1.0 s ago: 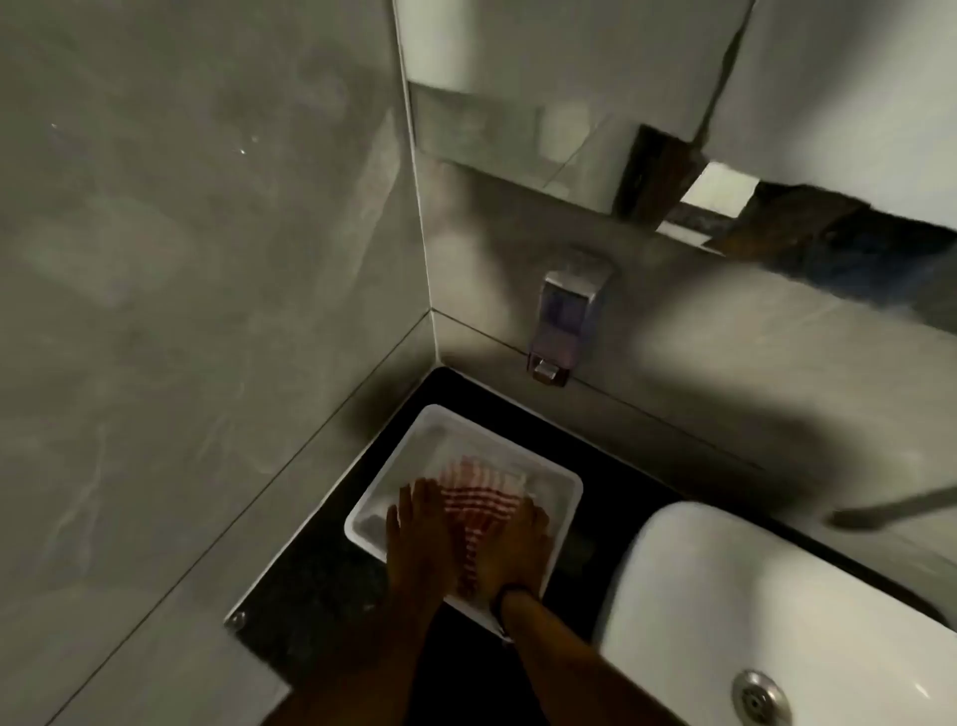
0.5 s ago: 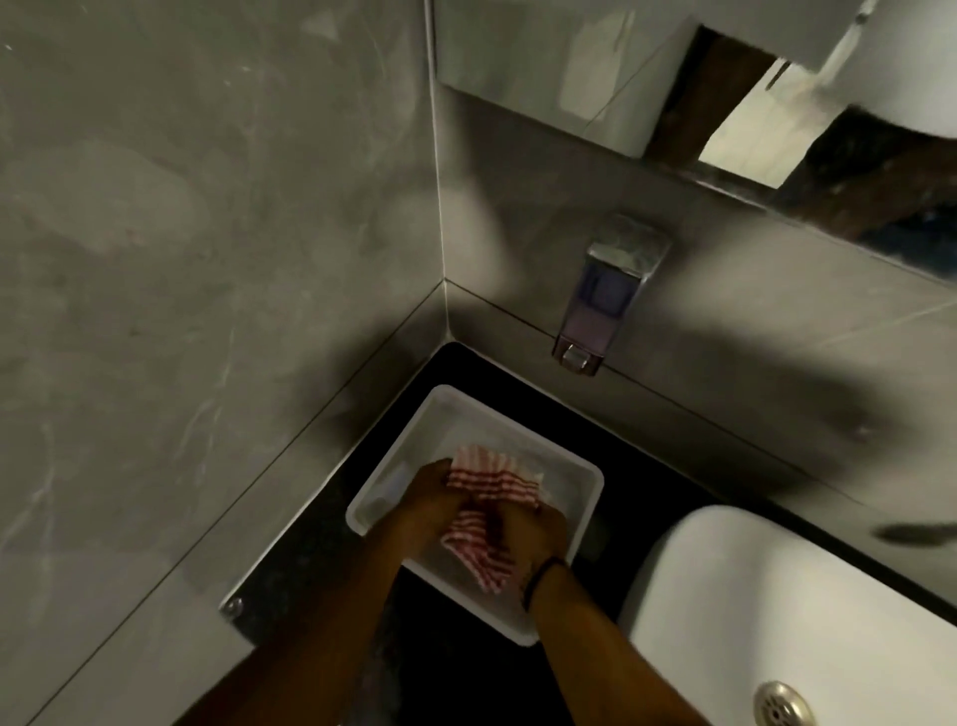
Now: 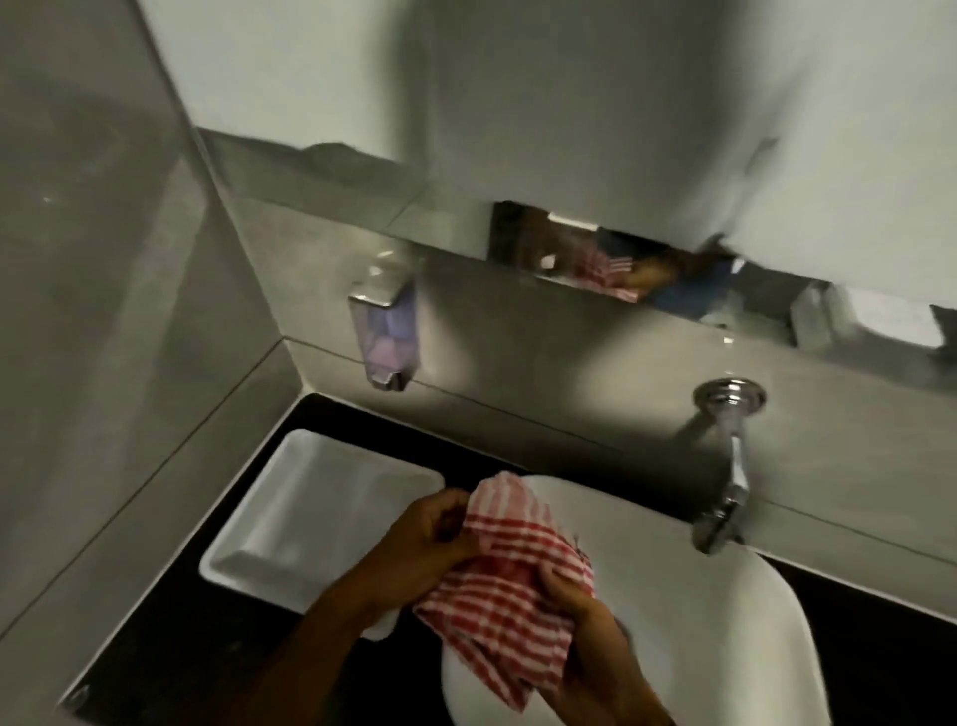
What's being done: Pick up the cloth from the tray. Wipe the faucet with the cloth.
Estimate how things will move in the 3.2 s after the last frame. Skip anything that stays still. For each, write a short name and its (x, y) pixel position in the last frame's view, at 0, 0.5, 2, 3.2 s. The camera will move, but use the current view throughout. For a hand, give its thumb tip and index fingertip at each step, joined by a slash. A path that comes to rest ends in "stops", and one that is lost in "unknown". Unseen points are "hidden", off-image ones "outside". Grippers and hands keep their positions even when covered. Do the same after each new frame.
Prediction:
red and white checked cloth: (505, 587) outside (759, 432) (790, 444)
left hand: (494, 530)/(496, 500) (569, 613)/(536, 527) (581, 612)/(562, 519) (586, 606)/(553, 556)
right hand: (533, 570)/(503, 563) outside (714, 473)/(741, 465) (794, 415)/(788, 428)

